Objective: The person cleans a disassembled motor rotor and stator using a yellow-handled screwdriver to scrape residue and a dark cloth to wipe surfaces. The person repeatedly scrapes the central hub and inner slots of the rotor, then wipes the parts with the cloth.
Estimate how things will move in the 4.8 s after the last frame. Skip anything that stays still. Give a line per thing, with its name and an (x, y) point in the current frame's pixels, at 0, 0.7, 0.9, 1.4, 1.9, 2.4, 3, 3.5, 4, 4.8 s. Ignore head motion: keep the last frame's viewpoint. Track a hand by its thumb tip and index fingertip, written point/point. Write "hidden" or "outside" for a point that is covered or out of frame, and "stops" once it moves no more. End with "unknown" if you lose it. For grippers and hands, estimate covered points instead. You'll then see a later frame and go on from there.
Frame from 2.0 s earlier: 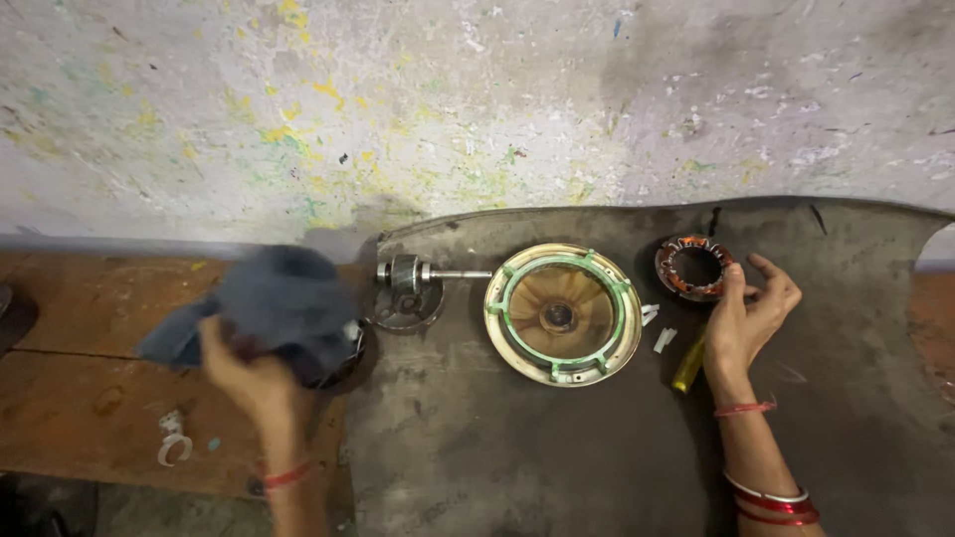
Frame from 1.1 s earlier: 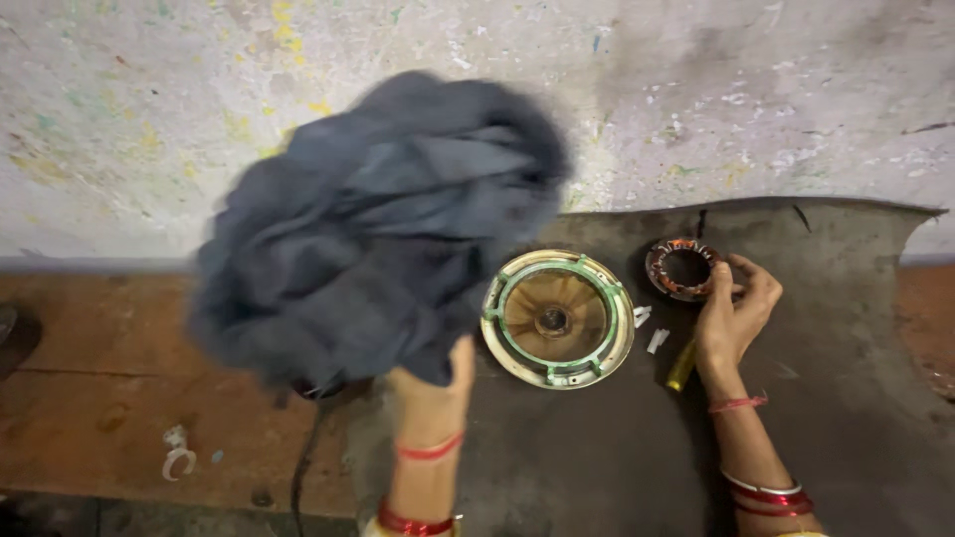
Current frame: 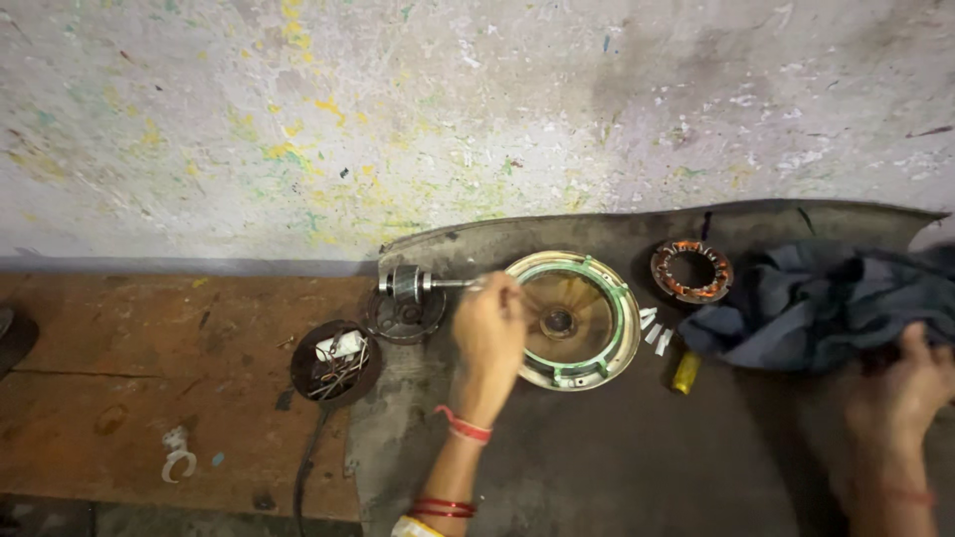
dark blue-grey cloth: (828, 306) (805, 296) (792, 332) (829, 347) (813, 336) (754, 327) (783, 339) (846, 342) (844, 327) (844, 327)
round cream and green motor housing: (561, 321) (568, 322) (565, 319) (579, 319) (566, 286) stops
yellow-handled screwdriver: (688, 368) (688, 368) (688, 368) (688, 368) (688, 368) (688, 368) (688, 368) (688, 368) (695, 373) (820, 337)
left hand: (509, 295)/(515, 291) (533, 324)/(492, 327) (525, 321)/(499, 311) (536, 330)/(517, 290) (526, 293)/(511, 250) (535, 302)/(529, 245) (531, 301)/(524, 243) (527, 306)/(527, 247) (524, 306)/(525, 248) (520, 306)/(519, 249)
right hand: (891, 330)/(898, 315) (755, 315)/(756, 305) (805, 286)/(801, 274) (715, 362)/(721, 317) (704, 277)/(716, 259) (584, 318)/(567, 285) (567, 298)/(570, 278) (856, 290)/(861, 267) (723, 375)/(687, 342) (793, 343)/(819, 328)

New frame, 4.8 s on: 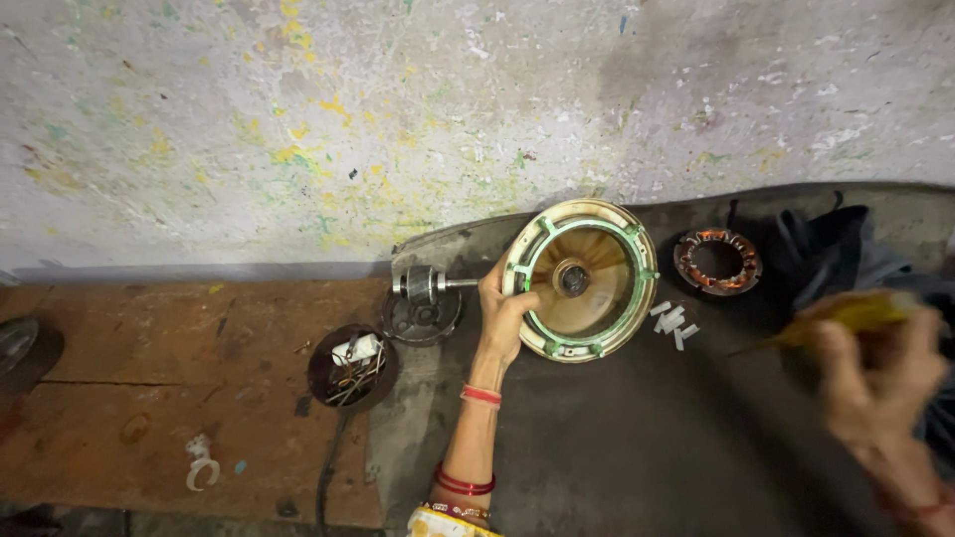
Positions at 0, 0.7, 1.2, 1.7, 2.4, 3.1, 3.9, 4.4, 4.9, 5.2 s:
yellow-handled screwdriver: (843, 318) (630, 376) (656, 366) (653, 355) (660, 357) (665, 352) (658, 352) (655, 355) (645, 375) (647, 366)
right hand: (818, 327)/(847, 311) (587, 323)/(599, 315) (601, 319)/(614, 317) (599, 321)/(607, 312) (611, 317)/(615, 304) (608, 315)/(609, 300) (607, 311)/(607, 294) (603, 321)/(602, 304) stops

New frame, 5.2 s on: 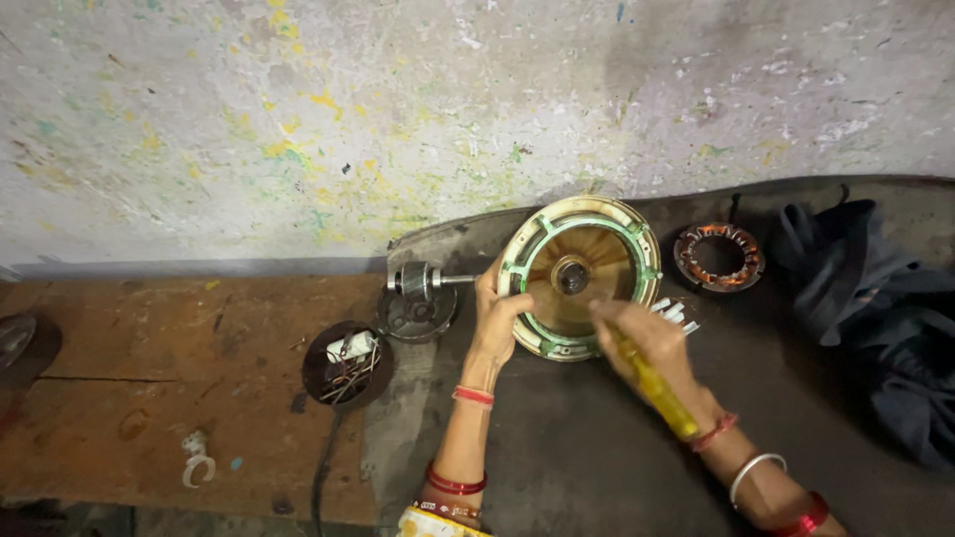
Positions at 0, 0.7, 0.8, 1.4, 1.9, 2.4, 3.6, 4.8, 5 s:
yellow-handled screwdriver: (640, 370) (655, 371) (653, 369) (677, 354) (651, 374) (649, 383) (663, 367) (632, 387) (643, 379)

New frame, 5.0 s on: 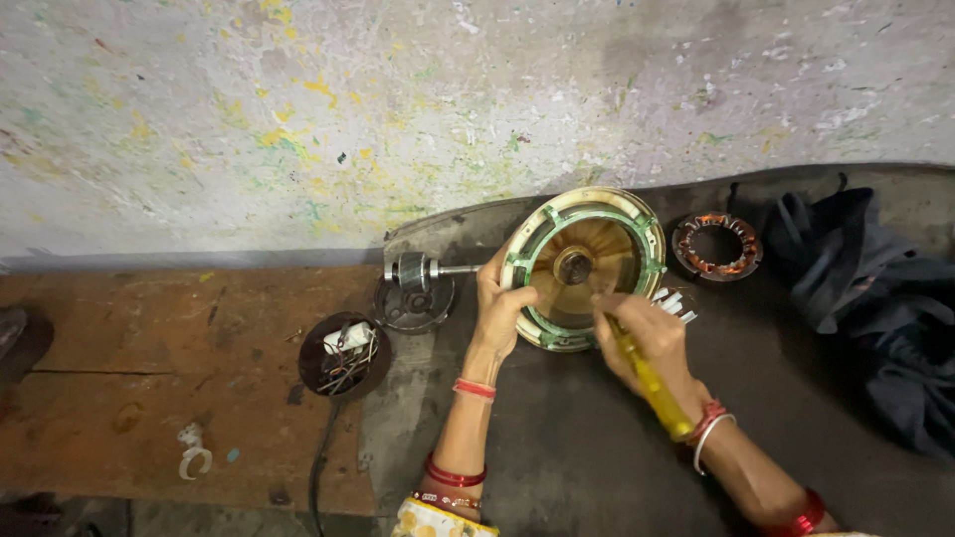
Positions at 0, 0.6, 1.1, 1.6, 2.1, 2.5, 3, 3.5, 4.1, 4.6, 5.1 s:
yellow-handled screwdriver: (642, 370) (638, 376) (655, 371) (673, 363) (665, 352) (671, 351) (691, 329) (694, 326) (690, 327) (713, 312) (699, 329)
left hand: (533, 296)/(531, 233) (535, 296)/(536, 237) (536, 297)/(534, 234) (535, 297)/(534, 233) (532, 294)/(532, 234) (531, 296)/(531, 235) (533, 297)/(531, 235) (534, 296)/(532, 235) (533, 295)/(530, 233) (528, 288)/(524, 231) (532, 263)/(515, 250)
right hand: (596, 318)/(596, 307) (597, 318)/(595, 306) (608, 310)/(610, 301) (614, 304)/(616, 294) (609, 303)/(609, 290) (617, 304)/(618, 291) (623, 299)/(613, 289) (627, 294)/(619, 284) (626, 292)/(618, 278) (650, 286)/(640, 283) (647, 289)/(651, 283)

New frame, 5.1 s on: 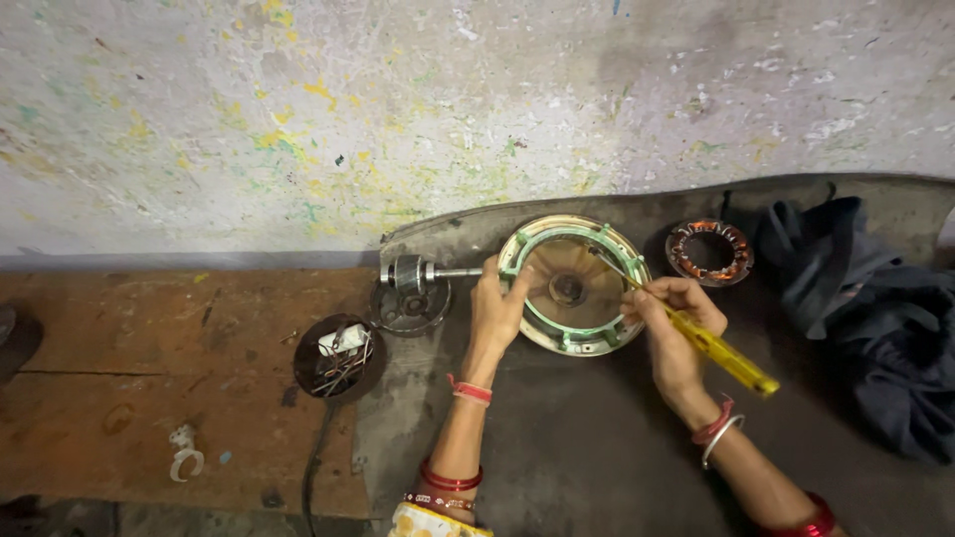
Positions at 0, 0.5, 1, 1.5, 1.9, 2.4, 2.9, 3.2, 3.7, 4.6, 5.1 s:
yellow-handled screwdriver: (695, 334) (639, 363) (576, 335) (556, 335) stops
copper-wound stator ring: (709, 252) (709, 252) (709, 252) (702, 252) (712, 249) (730, 259) (729, 265) (728, 262) (723, 264) (721, 267) (693, 269)
left hand: (530, 266)/(513, 253) (600, 297)/(586, 323) (568, 280)/(583, 293) (560, 274)/(576, 288) (558, 275)/(576, 288) (563, 276)/(578, 289) (563, 278)/(580, 289) (563, 279)/(579, 290) (562, 277)/(580, 287) (567, 281)/(584, 289) (572, 283)/(586, 291)
right hand: (644, 293)/(649, 287) (607, 318)/(622, 318) (646, 313)/(633, 301) (688, 292)/(703, 262) (690, 283)/(712, 268) (801, 252)/(761, 246) (800, 256)/(761, 255) (798, 253)/(756, 245) (791, 253)/(753, 253) (789, 252)/(752, 257) (680, 302)/(693, 280)

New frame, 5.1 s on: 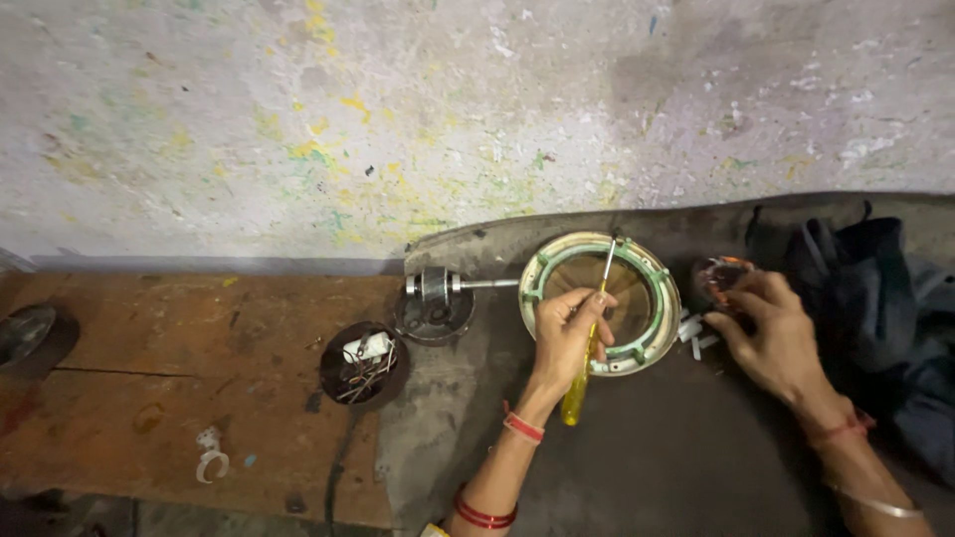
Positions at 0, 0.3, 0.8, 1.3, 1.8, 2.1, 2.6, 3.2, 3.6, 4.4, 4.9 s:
dark blue-grey cloth: (888, 328) (888, 328) (882, 313) (885, 346) (896, 362) (906, 348) (917, 349) (922, 338) (914, 331) (907, 357) (878, 307)
yellow-handled screwdriver: (586, 351) (585, 348) (590, 354) (635, 371) (648, 380) (650, 380) (705, 413) (699, 428) (672, 397) (671, 396) (663, 392)
left hand: (602, 297)/(616, 305) (600, 295)/(613, 303) (602, 299)/(618, 306) (652, 326)/(666, 334) (666, 334)/(680, 342) (672, 337)/(686, 349) (741, 371)/(750, 389) (740, 399)/(739, 404) (697, 356)/(708, 370) (696, 354)/(709, 366) (688, 346)/(700, 361)
right hand: (712, 319)/(726, 296) (750, 294)/(760, 269) (868, 321)/(883, 340) (860, 313)/(824, 311) (722, 359)/(758, 364) (829, 341)/(827, 342) (826, 330)/(828, 347) (816, 287)/(821, 277) (860, 293)/(816, 278) (851, 299)/(875, 312) (893, 232)/(924, 214)

